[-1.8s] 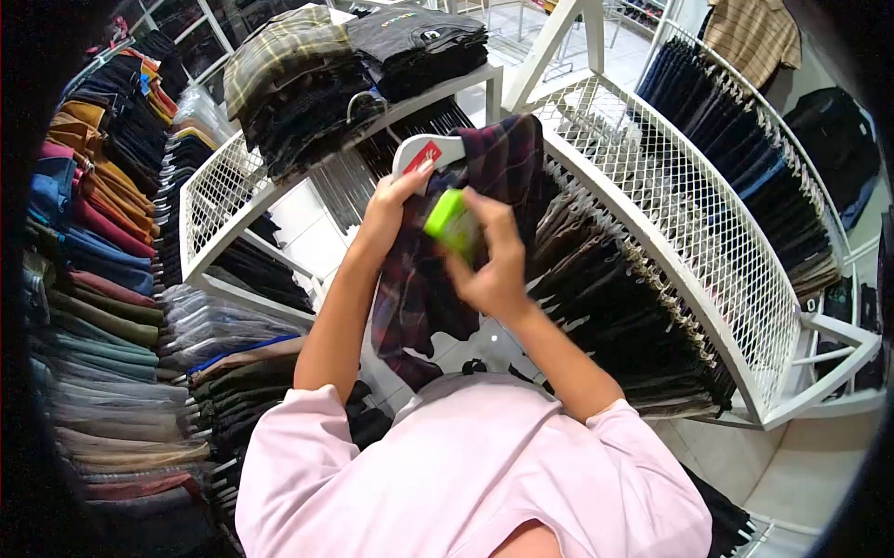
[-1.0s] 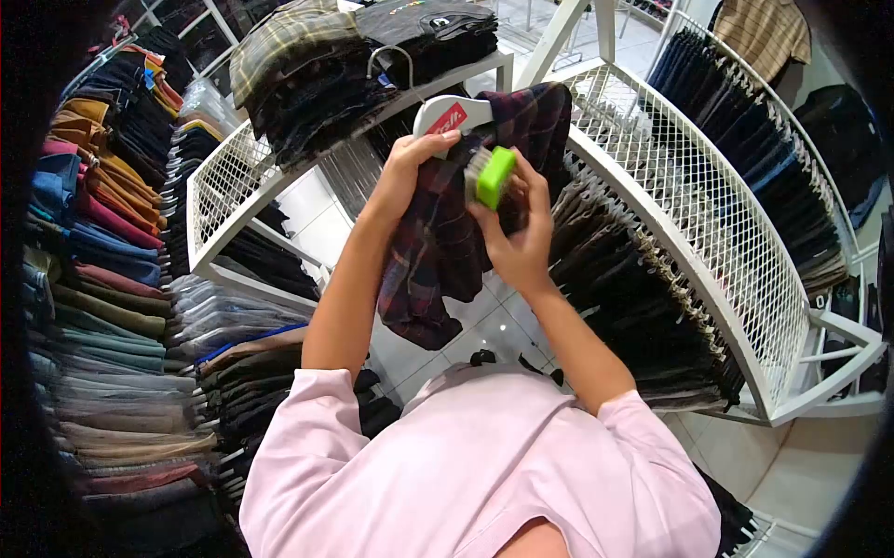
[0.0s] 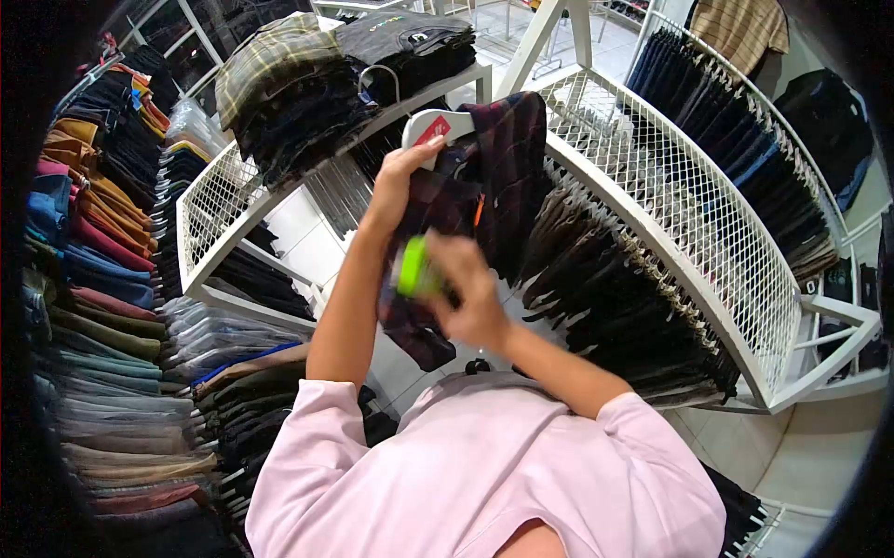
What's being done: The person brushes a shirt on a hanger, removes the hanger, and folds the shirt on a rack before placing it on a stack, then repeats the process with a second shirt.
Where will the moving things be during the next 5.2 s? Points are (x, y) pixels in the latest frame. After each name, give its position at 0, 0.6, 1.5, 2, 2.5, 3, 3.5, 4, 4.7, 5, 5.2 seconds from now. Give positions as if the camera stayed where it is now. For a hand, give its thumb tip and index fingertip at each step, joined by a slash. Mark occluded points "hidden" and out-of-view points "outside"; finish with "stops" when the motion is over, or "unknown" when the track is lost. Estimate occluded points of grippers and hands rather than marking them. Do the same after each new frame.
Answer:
navy and maroon plaid shirt: (461, 216) (460, 229) (579, 298) (692, 415) (688, 486) (683, 503) (670, 507) (634, 545) (660, 548) (660, 548) outside
white hanger with red logo: (436, 127) (434, 142) (619, 243) (751, 376) (751, 451) (739, 480) (721, 492) (687, 553) (721, 542) (718, 544) (740, 523)
green clothes brush: (413, 266) (424, 297) (711, 313) (756, 447) (746, 507) (723, 529) (696, 550) outside outside outside (670, 536)
left hand: (431, 138)/(449, 144) (429, 160)/(442, 175) (614, 264)/(599, 276) (747, 393)/(725, 388) (750, 463)/(748, 446) (734, 495)/(732, 478) (711, 507)/(716, 493) (670, 557)/(685, 554) outside/(703, 541) (722, 550)/(696, 547) (745, 530)/(722, 531)
right hand: (429, 291)/(426, 242) (429, 324)/(437, 274) (694, 317)/(744, 309) (745, 446)/(778, 457) (736, 496)/(764, 514) (716, 519)/(737, 540) (690, 540)/outside outside (640, 541)/outside outside (655, 521)/(684, 549)

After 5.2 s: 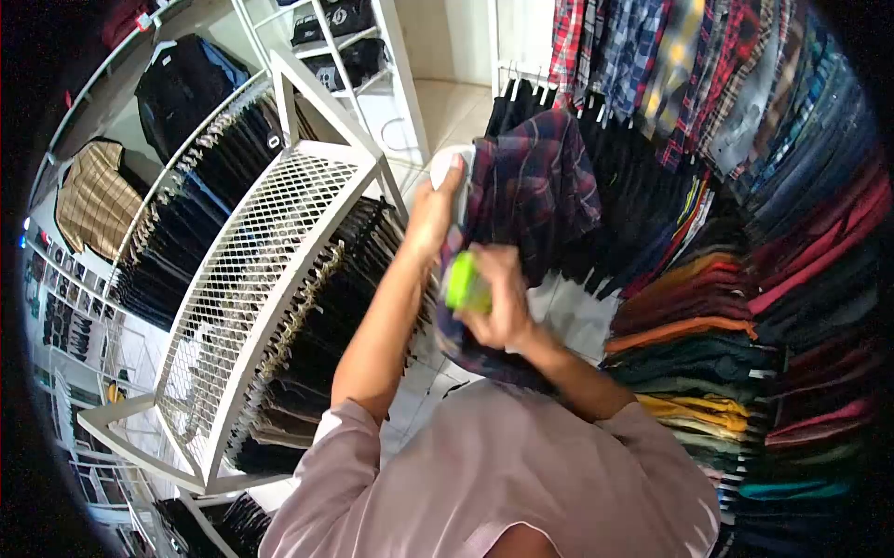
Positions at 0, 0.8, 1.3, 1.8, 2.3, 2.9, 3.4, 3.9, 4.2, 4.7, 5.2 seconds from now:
navy and maroon plaid shirt: (514, 216) (474, 265) (464, 259) (476, 226) (456, 252) (500, 225) (477, 254) (473, 289) (481, 271) (450, 271) (381, 307)
white hanger with red logo: (451, 167) (432, 183) (426, 189) (423, 161) (424, 183) (442, 169) (429, 193) (444, 205) (423, 217) (404, 227) (340, 280)
green clothes brush: (462, 282) (477, 205) (523, 163) (404, 383) (516, 183) (402, 327) (576, 170) (519, 204) (588, 176) (528, 182) (367, 180)
left hand: (453, 158)/(472, 179) (433, 172)/(449, 182) (425, 180)/(442, 195) (428, 149)/(445, 171) (428, 177)/(441, 196) (445, 164)/(456, 185) (432, 183)/(444, 199) (449, 206)/(456, 231) (428, 215)/(433, 247) (407, 224)/(415, 255) (348, 282)/(355, 305)
right hand: (452, 308)/(472, 253) (467, 224)/(494, 172) (501, 176)/(543, 133) (411, 386)/(386, 374) (491, 194)/(535, 150) (408, 345)/(402, 302) (554, 169)/(600, 145) (497, 222)/(539, 171) (573, 170)/(605, 159) (513, 184)/(545, 155) (369, 194)/(377, 156)

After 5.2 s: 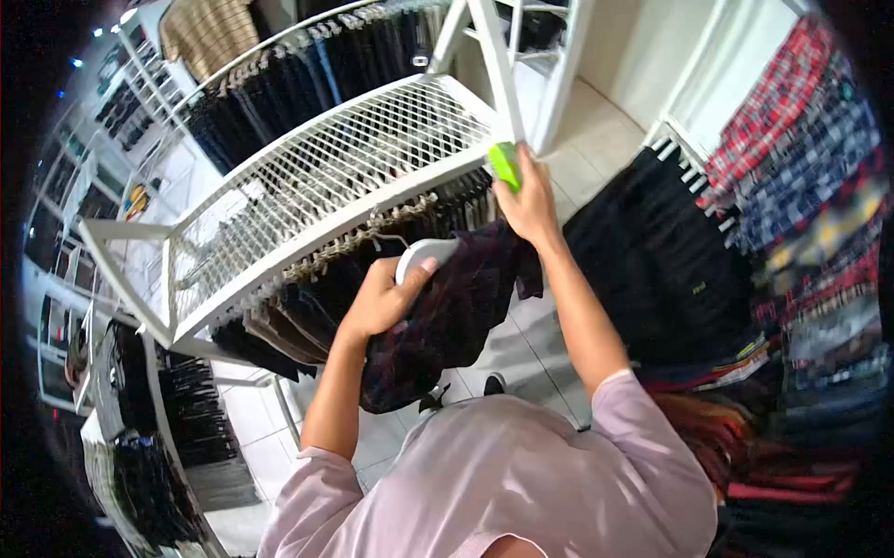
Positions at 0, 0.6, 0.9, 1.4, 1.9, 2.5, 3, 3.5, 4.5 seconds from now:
navy and maroon plaid shirt: (450, 307) (423, 309) (481, 318) (532, 265) (469, 303) (295, 308) (175, 214) (270, 194) (264, 196)
white hanger with red logo: (425, 255) (418, 283) (500, 271) (575, 285) (479, 211) (283, 209) (152, 105) (241, 118) (263, 122)
green clothes brush: (503, 165) (464, 124) stops
left hand: (434, 266)/(425, 286) (427, 301)/(424, 285) (496, 299)/(501, 281) (589, 346)/(559, 273) (450, 250)/(458, 208) (224, 310)/(215, 297) (109, 185)/(105, 203) (208, 151)/(200, 173) (212, 156)/(215, 169)
right hand: (498, 180)/(525, 146) (461, 190)/(467, 166) (545, 327)/(557, 306) (537, 352)/(569, 335) (565, 253)/(584, 219) (375, 221)/(412, 186) (230, 74)/(257, 53) (276, 110)/(296, 100) (252, 109)/(252, 100)

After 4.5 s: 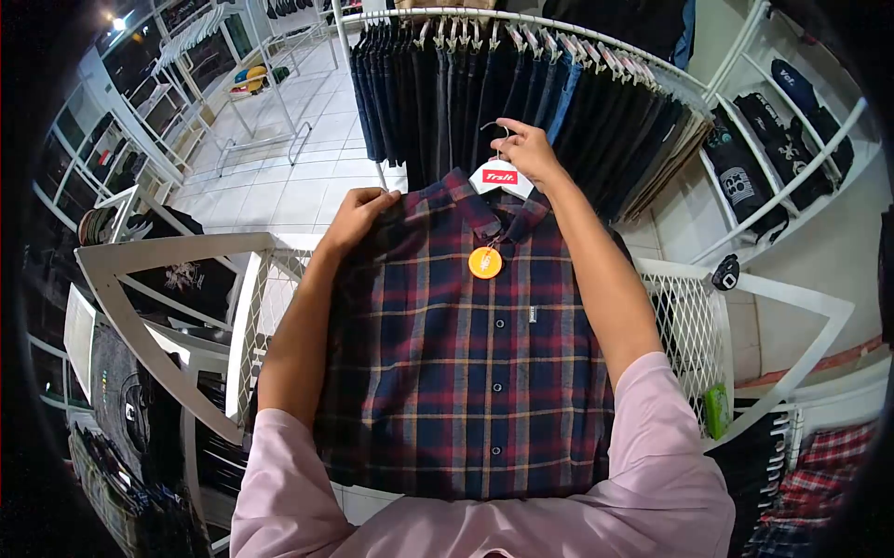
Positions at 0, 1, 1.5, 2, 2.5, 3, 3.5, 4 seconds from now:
navy and maroon plaid shirt: (468, 342) (481, 352) (474, 350) (492, 350) (484, 388) (475, 392) (455, 477) (462, 481)
left hand: (396, 191)/(390, 215) (394, 175)/(382, 191) (389, 178)/(380, 191) (385, 186)/(373, 196) (472, 389)/(439, 373) (490, 428)/(443, 424) (410, 519)/(401, 507) (422, 511)/(417, 509)
right hand: (495, 143)/(497, 122) (507, 205)/(500, 200) (501, 213)/(498, 212) (602, 221)/(606, 226) (538, 306)/(557, 301) (514, 308)/(551, 302) (561, 436)/(583, 413) (500, 545)/(504, 540)

